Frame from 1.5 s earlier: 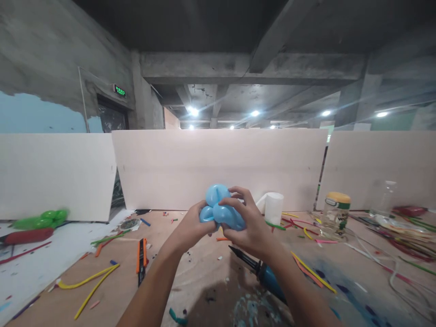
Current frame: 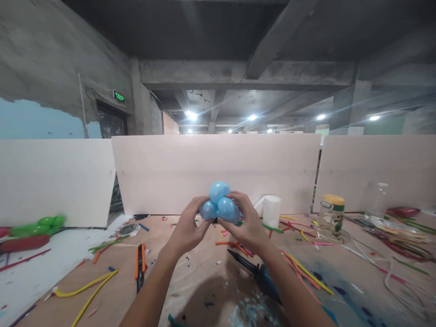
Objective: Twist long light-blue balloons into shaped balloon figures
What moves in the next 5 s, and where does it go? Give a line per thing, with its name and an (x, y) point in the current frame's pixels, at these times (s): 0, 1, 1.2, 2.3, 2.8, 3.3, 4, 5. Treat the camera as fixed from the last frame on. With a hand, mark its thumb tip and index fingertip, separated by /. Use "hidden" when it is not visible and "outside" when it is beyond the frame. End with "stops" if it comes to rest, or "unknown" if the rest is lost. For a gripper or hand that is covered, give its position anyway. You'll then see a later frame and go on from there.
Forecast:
light-blue twisted balloon figure: (219, 203) (218, 212) (217, 211) (223, 214) (219, 222) (217, 220) (210, 223) (219, 222)
left hand: (215, 218)/(215, 199) (211, 208)/(215, 197) (208, 205)/(212, 196) (217, 221)/(222, 208) (217, 227)/(220, 217) (218, 226)/(217, 219) (193, 204)/(199, 199) (208, 205)/(209, 202)
right hand: (222, 218)/(227, 197) (231, 210)/(225, 208) (230, 214)/(224, 204) unknown

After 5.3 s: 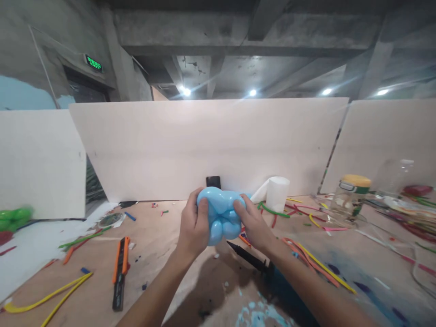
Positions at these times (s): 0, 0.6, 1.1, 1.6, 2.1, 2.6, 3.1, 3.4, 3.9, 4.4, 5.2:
light-blue twisted balloon figure: (221, 214) (218, 225) (219, 239) (220, 235) (222, 247) (223, 243) (227, 247) (238, 237) (226, 226) (222, 218) (221, 222)
left hand: (204, 196)/(208, 191) (206, 199)/(208, 208) (214, 216)/(217, 211) (220, 215)/(217, 213) (229, 228)/(224, 218) (222, 213)/(216, 216) (232, 229)/(221, 222) (237, 227)/(228, 216) (212, 207)/(213, 209) (208, 200)/(210, 200) (210, 205)/(208, 200)
right hand: (235, 199)/(230, 205) (229, 217)/(229, 206) (224, 220)/(220, 211) (226, 228)/(224, 225) (228, 248)/(227, 237) (231, 242)/(229, 238) (234, 237)/(229, 234) (247, 227)/(249, 218) (230, 214)/(232, 198) (224, 232)/(232, 193) (221, 237)/(229, 201)

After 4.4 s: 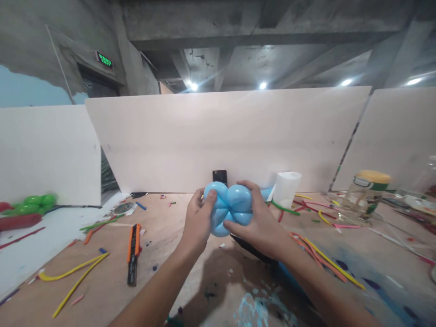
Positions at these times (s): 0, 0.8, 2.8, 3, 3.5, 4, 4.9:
light-blue twisted balloon figure: (228, 208) (227, 212) (226, 213) (226, 214) (218, 220) (221, 219) (226, 213)
left hand: (214, 189)/(217, 191) (217, 195)/(215, 191) (214, 199)/(218, 202) (220, 209)/(216, 190) (215, 197)/(211, 198) (213, 195)/(212, 193) (211, 196)/(214, 198)

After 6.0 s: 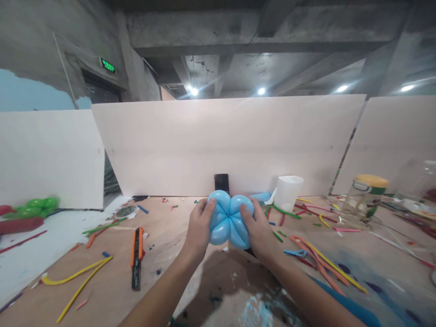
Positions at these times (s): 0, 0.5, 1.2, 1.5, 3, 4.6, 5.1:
left hand: (214, 198)/(220, 202) (222, 205)/(214, 193) (218, 202)/(214, 192) (218, 203)/(216, 193) (219, 204)/(218, 203) (218, 203)/(217, 194) (205, 202)/(217, 207)

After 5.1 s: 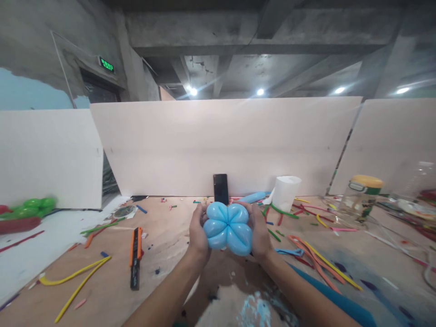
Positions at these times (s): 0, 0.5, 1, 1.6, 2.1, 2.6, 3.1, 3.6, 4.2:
light-blue twisted balloon figure: (228, 226) (230, 227) (233, 223) (246, 215) (245, 212) (245, 213) (242, 212) stops
left hand: (204, 202)/(216, 207) (212, 202)/(221, 206) (211, 198)/(224, 196) (227, 196)/(233, 202) (225, 189)/(241, 192) (227, 192)/(236, 196) (223, 191)/(227, 188) (209, 196)/(222, 197) (228, 191)/(231, 189)

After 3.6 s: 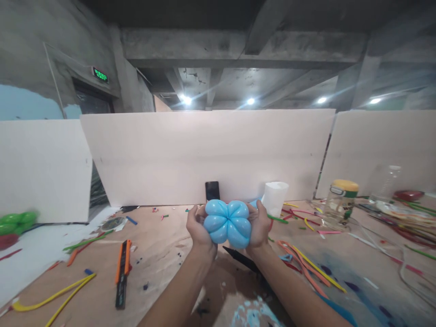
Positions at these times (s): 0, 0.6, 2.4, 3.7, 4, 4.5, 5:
light-blue twisted balloon figure: (228, 222) (229, 222) (231, 188) (212, 196) (214, 199) (213, 199) (215, 203)
left hand: (198, 205)/(211, 206) (215, 200)/(219, 198) (217, 214)/(211, 180) (202, 193)/(206, 192) (201, 192)/(211, 198) (201, 195)/(204, 196) (203, 196)/(207, 201)
right hand: (256, 200)/(239, 205) (240, 200)/(234, 198) (227, 201)/(241, 181) (219, 200)/(221, 198) (223, 199)/(221, 195) (222, 195)/(217, 197) (219, 199)/(226, 195)

